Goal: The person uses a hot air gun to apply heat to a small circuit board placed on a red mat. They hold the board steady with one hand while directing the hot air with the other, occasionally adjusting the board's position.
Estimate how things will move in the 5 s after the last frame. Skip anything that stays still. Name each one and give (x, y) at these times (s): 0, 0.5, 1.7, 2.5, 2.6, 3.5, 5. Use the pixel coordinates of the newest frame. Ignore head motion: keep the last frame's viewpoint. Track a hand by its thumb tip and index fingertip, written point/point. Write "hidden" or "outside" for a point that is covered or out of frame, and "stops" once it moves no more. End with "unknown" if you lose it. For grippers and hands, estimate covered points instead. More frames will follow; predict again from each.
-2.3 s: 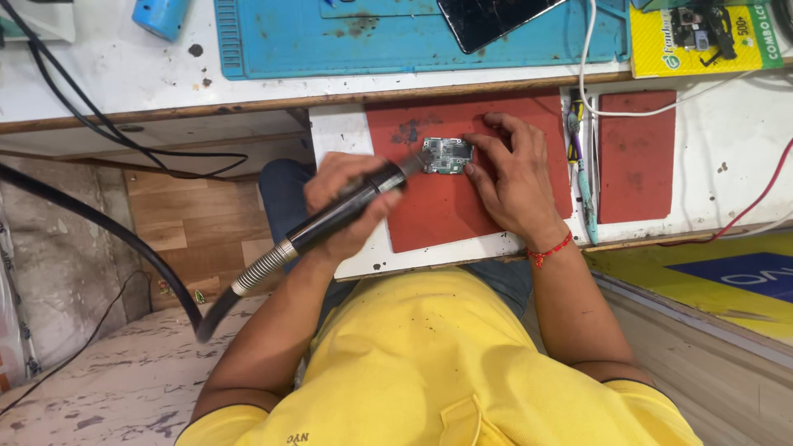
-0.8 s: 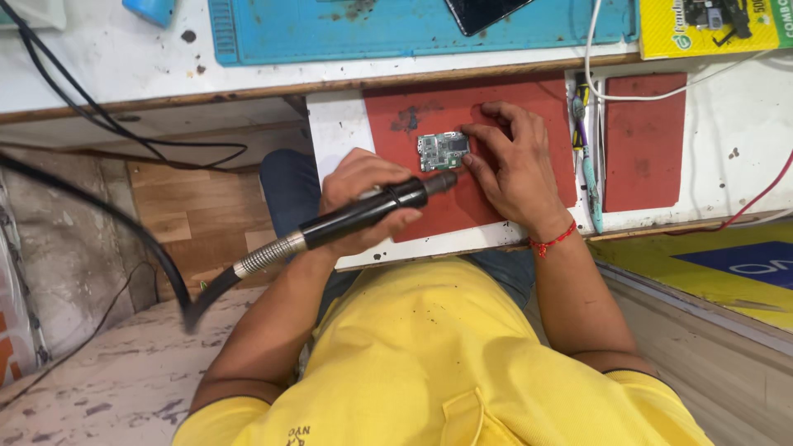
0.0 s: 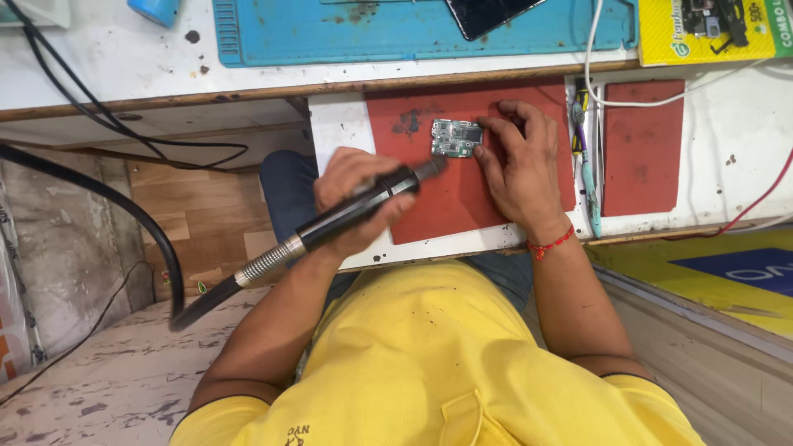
small circuit board: (456, 139) (450, 147) (437, 169) (459, 138) (455, 143) (442, 159) (453, 145)
left hand: (410, 199)/(392, 166) (406, 191)/(389, 166) (406, 189)/(388, 163) (405, 195)/(389, 169) (407, 197)/(394, 169) (418, 212)/(404, 180) (403, 190)/(385, 165)
right hand: (479, 151)/(481, 121) (473, 156)/(472, 128) (461, 175)/(457, 146) (481, 151)/(484, 121) (479, 154)/(480, 125) (469, 167)/(465, 138) (478, 153)/(477, 123)

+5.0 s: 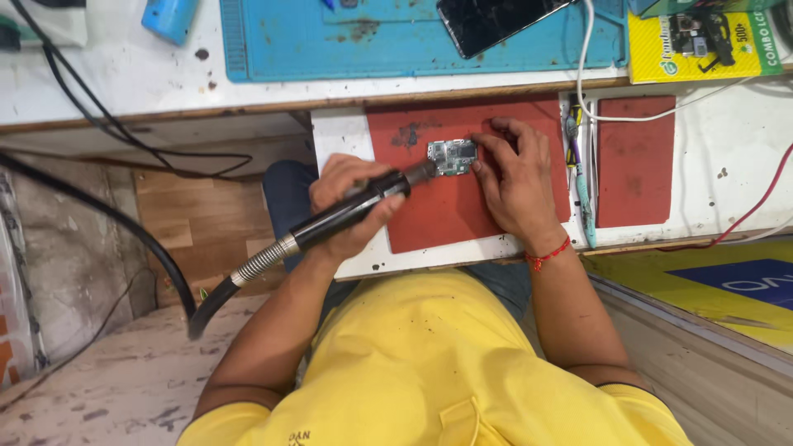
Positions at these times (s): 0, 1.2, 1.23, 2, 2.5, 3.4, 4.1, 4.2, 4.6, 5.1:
small circuit board: (452, 156) (433, 169) (430, 171) (429, 168) (437, 169) (443, 159) (441, 167) (439, 167) stops
left hand: (402, 200)/(385, 176) (391, 190)/(373, 162) (395, 201)/(380, 171) (399, 221)/(389, 188) (404, 215)/(393, 185) (408, 204)/(392, 177) (411, 209)/(397, 182) (410, 211)/(393, 181) (409, 212)/(394, 180) (412, 220)/(398, 187)
right hand: (477, 164)/(476, 135) (457, 178)/(460, 151) (456, 179)/(459, 152) (453, 176)/(456, 150) (461, 179)/(458, 149) (469, 171)/(469, 142) (465, 177)/(459, 145) (464, 175)/(459, 143) (462, 174)/(460, 141) (464, 169)/(460, 140)

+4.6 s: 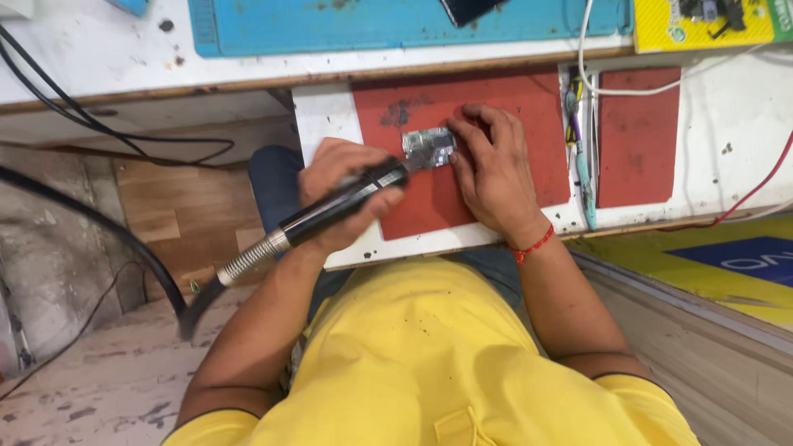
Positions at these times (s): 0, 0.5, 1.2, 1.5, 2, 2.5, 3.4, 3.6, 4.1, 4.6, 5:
left hand: (401, 197)/(384, 163) (404, 204)/(389, 170) (400, 202)/(384, 167) (404, 202)/(388, 170) (403, 202)/(386, 167) (399, 194)/(380, 161) (398, 195)/(386, 165) (389, 179)/(376, 156) (398, 190)/(383, 162) (402, 195)/(386, 162) (387, 172)/(369, 147)

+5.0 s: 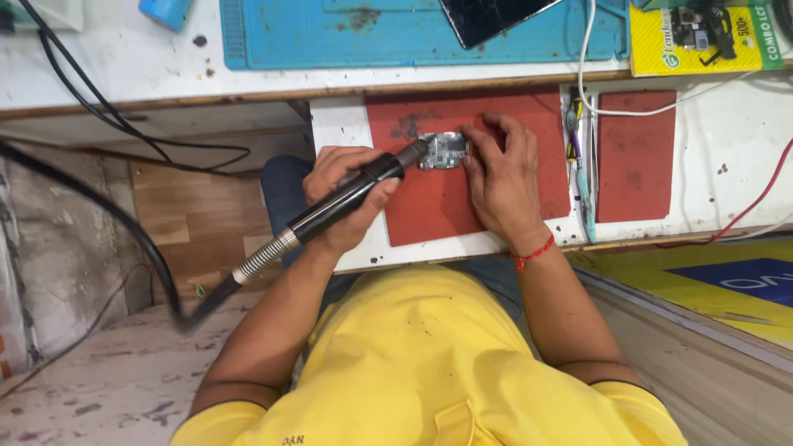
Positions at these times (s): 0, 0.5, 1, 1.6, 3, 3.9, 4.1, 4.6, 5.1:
black hot air gun: (344, 199) (342, 198) (343, 199) (363, 206) (361, 211) (365, 217) (346, 200) (348, 206) (353, 208)
small circuit board: (442, 150) (436, 158) (435, 161) (441, 156) (441, 156) (442, 157) (435, 166) (434, 163) (444, 153)
left hand: (395, 182)/(378, 158) (393, 181)/(377, 154) (398, 185)/(382, 161) (414, 198)/(401, 175) (416, 211)/(402, 181) (413, 205)/(397, 177) (399, 185)/(386, 162) (405, 196)/(395, 178) (405, 205)/(392, 176)
right hand: (469, 159)/(466, 128) (462, 166)/(457, 137) (460, 167)/(454, 138) (467, 162)/(461, 134) (468, 161)/(461, 132) (467, 167)/(462, 138) (462, 172)/(455, 144) (461, 169)/(456, 142) (470, 161)/(467, 133)

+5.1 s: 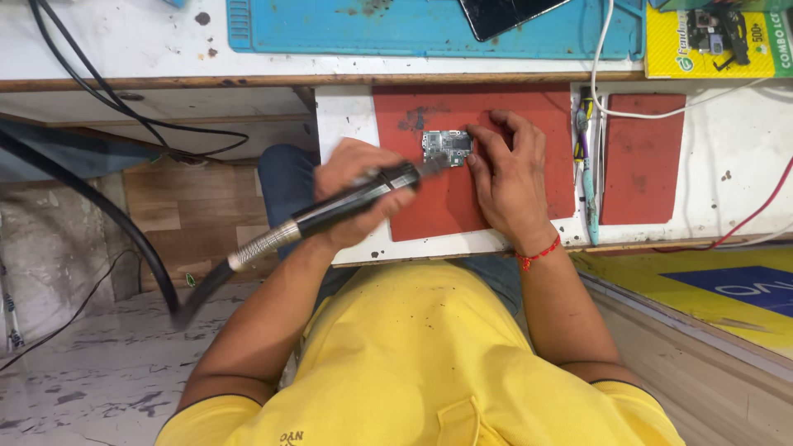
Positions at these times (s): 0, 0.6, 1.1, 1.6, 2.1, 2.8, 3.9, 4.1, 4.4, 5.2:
black hot air gun: (354, 201) (353, 198) (350, 195) (346, 189) (345, 194) (345, 187) (357, 201) (361, 205) (350, 194) (355, 196)
left hand: (407, 200)/(395, 169) (408, 188)/(393, 158) (403, 183)/(390, 155) (399, 170)/(382, 147) (397, 177)/(383, 155) (401, 169)/(384, 146) (410, 194)/(397, 168) (414, 200)/(405, 171) (400, 176)/(387, 156) (415, 196)/(402, 172)
right hand: (473, 157)/(471, 129) (467, 162)/(463, 134) (464, 163)/(461, 134) (467, 161)/(464, 133) (445, 176)/(454, 129) (472, 161)/(467, 129) (474, 157)/(468, 129) (470, 166)/(458, 136) (468, 163)/(459, 132) (475, 158)/(467, 127)

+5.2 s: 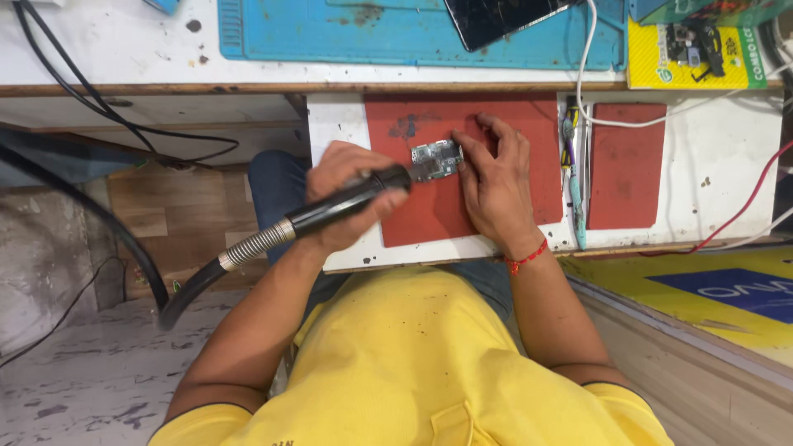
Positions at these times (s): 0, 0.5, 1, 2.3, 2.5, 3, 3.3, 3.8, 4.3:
left hand: (407, 202)/(394, 178) (400, 195)/(385, 169) (412, 213)/(399, 173) (409, 198)/(391, 168) (404, 200)/(390, 170) (410, 214)/(398, 178) (410, 202)/(390, 168) (397, 181)/(378, 158) (393, 178)/(376, 153)

